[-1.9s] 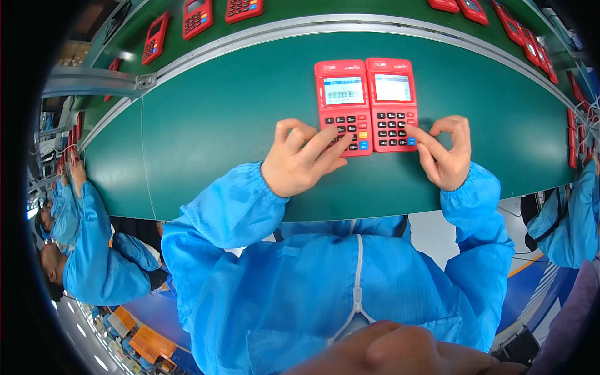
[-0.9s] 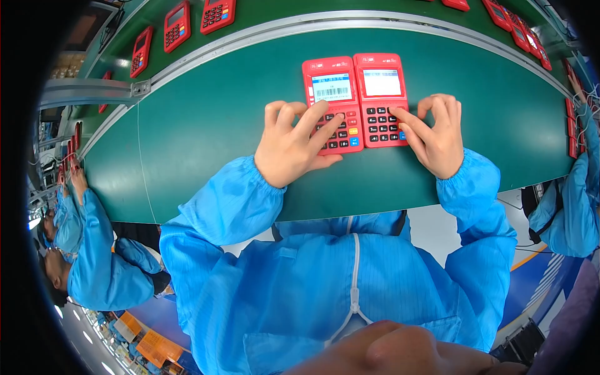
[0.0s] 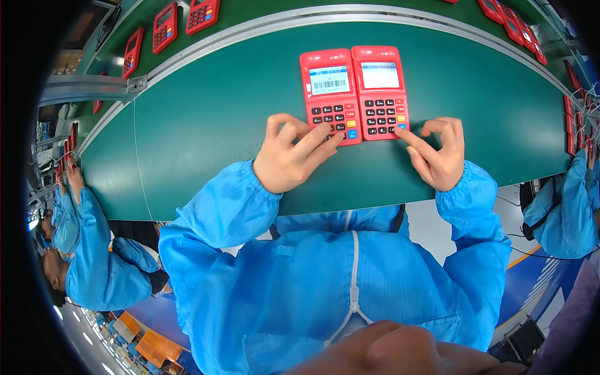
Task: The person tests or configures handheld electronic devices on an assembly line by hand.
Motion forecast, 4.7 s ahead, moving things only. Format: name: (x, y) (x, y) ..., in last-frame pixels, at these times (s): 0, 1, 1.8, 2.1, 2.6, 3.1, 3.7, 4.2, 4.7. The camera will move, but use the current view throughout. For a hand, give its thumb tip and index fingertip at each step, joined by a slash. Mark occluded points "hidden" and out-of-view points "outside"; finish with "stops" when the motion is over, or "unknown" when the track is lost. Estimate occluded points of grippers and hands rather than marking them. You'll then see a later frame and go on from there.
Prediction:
red payment terminal: (331, 97) outside outside stops
red payment terminal: (381, 93) outside outside stops
red payment terminal: outside outside outside outside (351, 108) (358, 105) stops
red payment terminal: outside outside outside (463, 5) (428, 113) (409, 110) stops
left hand: (326, 153)/(338, 135) (279, 1)/outside outside outside (320, 119)/(373, 116) (349, 156)/(344, 86) (341, 156)/(358, 141) (344, 162)/(344, 121) (348, 163)/(356, 126)
right hand: (410, 147)/(402, 129) outside outside (452, 17)/outside (433, 128)/(408, 118) (403, 159)/(423, 95) (421, 160)/(416, 143) (415, 143)/(407, 122) (426, 140)/(419, 121)

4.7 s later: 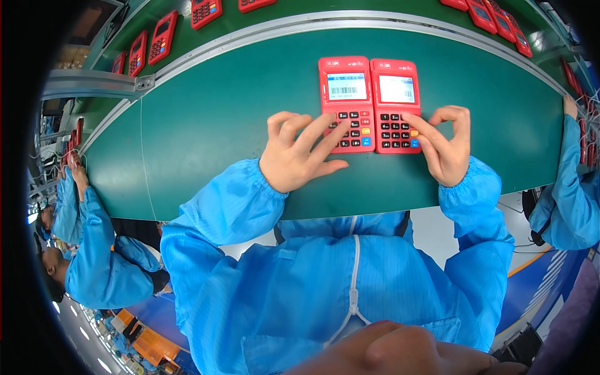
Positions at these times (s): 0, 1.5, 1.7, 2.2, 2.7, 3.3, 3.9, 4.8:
red payment terminal: (347, 104) (347, 104) (347, 104) (347, 104) (331, 103) outside outside outside
red payment terminal: (397, 106) (397, 106) (397, 106) (397, 106) (382, 106) outside (244, 2) (244, 2)
red payment terminal: (454, 3) (454, 3) (454, 3) (454, 3) (454, 3) (454, 3) outside (325, 92)
red payment terminal: (481, 15) (481, 15) (481, 15) (481, 15) (481, 15) (481, 15) outside (409, 96)
left hand: (338, 161)/(343, 124) (317, 154)/(326, 134) (317, 153)/(326, 133) (324, 155)/(339, 140) (327, 134)/(318, 78) outside outside (312, 113)/(349, 103)
right hand: (416, 137)/(406, 118) (395, 149)/(387, 133) (393, 148)/(385, 131) (411, 157)/(401, 140) (401, 135)/(407, 91) outside (398, 5)/outside (435, 94)/(398, 83)

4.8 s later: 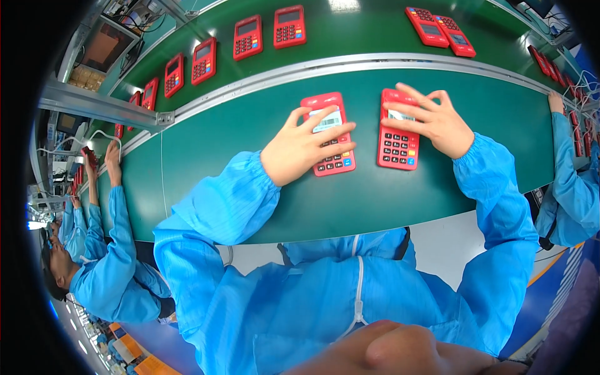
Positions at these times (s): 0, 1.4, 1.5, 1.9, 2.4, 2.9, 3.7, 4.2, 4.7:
red payment terminal: (399, 129) (379, 131) stops
left hand: (319, 151)/(350, 141) (336, 182)/(345, 163) (333, 185)/(336, 152) (328, 180)/(325, 144) (336, 181)/(343, 158) (334, 179)/(343, 145) (325, 182)/(327, 161) (334, 186)/(345, 171) (333, 173)/(330, 130)
right hand: (424, 124)/(391, 119) (404, 172)/(394, 158) (403, 165)/(393, 150) (385, 156)/(375, 141) (407, 166)/(395, 152) (406, 157)/(396, 140) (389, 174)/(378, 159) (409, 180)/(395, 167) (401, 164)/(400, 131)

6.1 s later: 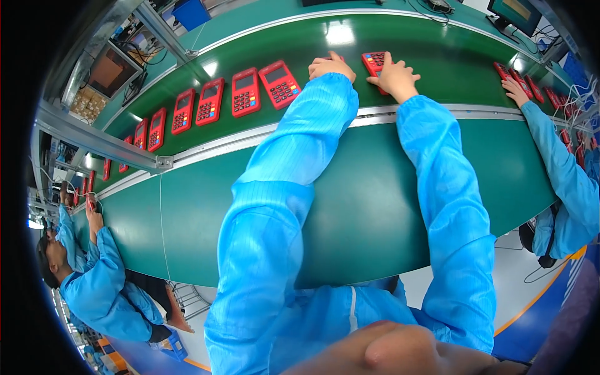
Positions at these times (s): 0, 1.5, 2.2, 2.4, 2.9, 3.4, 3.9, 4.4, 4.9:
red payment terminal: (330, 67) (309, 194) (312, 190) stops
red payment terminal: (379, 71) (348, 188) stops
left hand: (353, 80)/(326, 53) (316, 235)/(304, 184) (309, 234)/(320, 220) (312, 235)/(318, 215) (311, 231)/(307, 201) (316, 231)/(322, 213) (316, 228)/(321, 198) (307, 232)/(306, 205) (313, 235)/(318, 216)
right hand: (369, 83)/(388, 55) (369, 228)/(372, 176) (380, 227)/(370, 213) (378, 221)/(368, 206) (365, 206)/(356, 192) (382, 218)/(371, 206) (379, 205)/(368, 189) (365, 214)/(353, 201) (380, 221)/(368, 208)

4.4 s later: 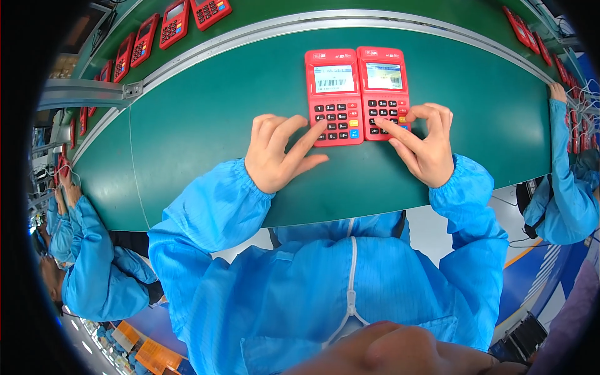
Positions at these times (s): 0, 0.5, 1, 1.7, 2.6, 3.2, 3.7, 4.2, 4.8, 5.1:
red payment terminal: (334, 97) (334, 97) (334, 97) (312, 56) outside outside stops
red payment terminal: (383, 93) (383, 93) (383, 93) (370, 65) outside outside stops
red payment terminal: (516, 26) (516, 26) (516, 26) (516, 26) (516, 26) (497, 16) (491, 14) (416, 74) (412, 83) (379, 59)
red payment terminal: (529, 37) (529, 37) (529, 37) (529, 37) (529, 37) (529, 37) (529, 37) (529, 37) (513, 32) (480, 41)
left hand: (318, 157)/(323, 122) (328, 161)/(339, 137) (322, 157)/(341, 138) (309, 65)/(288, 33) (289, 4)/outside (343, 75)/(365, 56) (382, 82)/(399, 64) (378, 107)/(393, 59) (387, 108)/(397, 64) (361, 86)/(371, 51)
right hand: (393, 138)/(383, 121) (410, 150)/(402, 133) (408, 153)/(398, 136) (349, 82)/(356, 37) (335, 3)/outside (482, 22)/(503, 25) (486, 20)/(499, 14) (453, 46)/(458, 22) (502, 31)/(518, 32) (472, 60)/(485, 30)

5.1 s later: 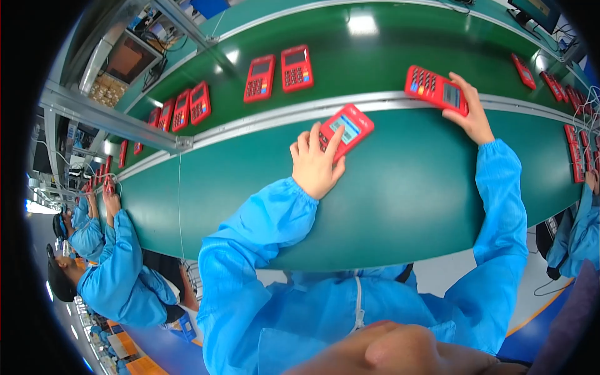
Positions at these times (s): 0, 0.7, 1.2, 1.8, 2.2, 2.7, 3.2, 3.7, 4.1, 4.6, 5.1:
red payment terminal: (341, 134) (349, 162) stops
red payment terminal: (437, 90) (399, 173) (395, 163) stops
left hand: (338, 159)/(340, 128) (340, 207)/(340, 153) (342, 209)/(342, 159) (341, 207)/(354, 196) (339, 209)/(345, 181) (342, 207)/(346, 179) (344, 202)/(353, 185) (343, 203)/(353, 170) (333, 204)/(339, 182) (344, 206)/(352, 187) (342, 208)/(353, 182)
right hand: (443, 112)/(451, 76) (399, 222)/(414, 162) (395, 209)/(401, 156) (411, 211)/(404, 195) (402, 198)/(394, 180) (406, 191)/(395, 176) (411, 199)/(401, 185) (409, 186)/(399, 171) (400, 197)/(388, 181) (418, 198)/(405, 185) (419, 199)/(410, 179)

